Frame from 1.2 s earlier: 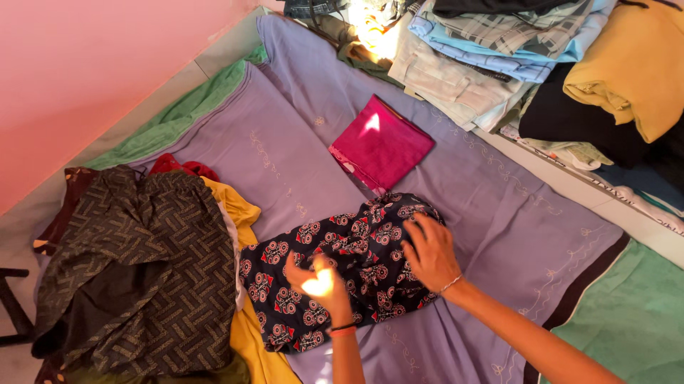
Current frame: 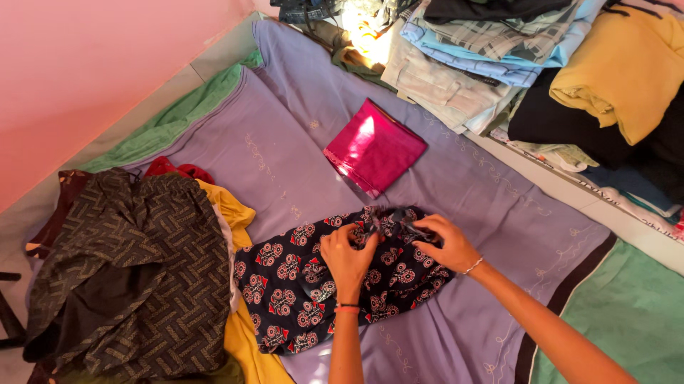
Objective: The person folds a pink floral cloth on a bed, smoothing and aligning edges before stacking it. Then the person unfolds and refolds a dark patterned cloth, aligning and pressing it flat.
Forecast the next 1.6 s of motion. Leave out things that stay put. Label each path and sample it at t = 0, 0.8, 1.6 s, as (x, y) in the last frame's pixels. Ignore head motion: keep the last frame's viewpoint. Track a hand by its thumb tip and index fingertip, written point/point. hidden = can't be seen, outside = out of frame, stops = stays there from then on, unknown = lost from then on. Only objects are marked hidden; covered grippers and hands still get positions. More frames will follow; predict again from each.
left hand: (371, 237)/(356, 231) (377, 218)/(384, 193) (344, 240)/(348, 236)
right hand: (417, 244)/(417, 225) (427, 234)/(419, 216) (430, 245)/(413, 227)

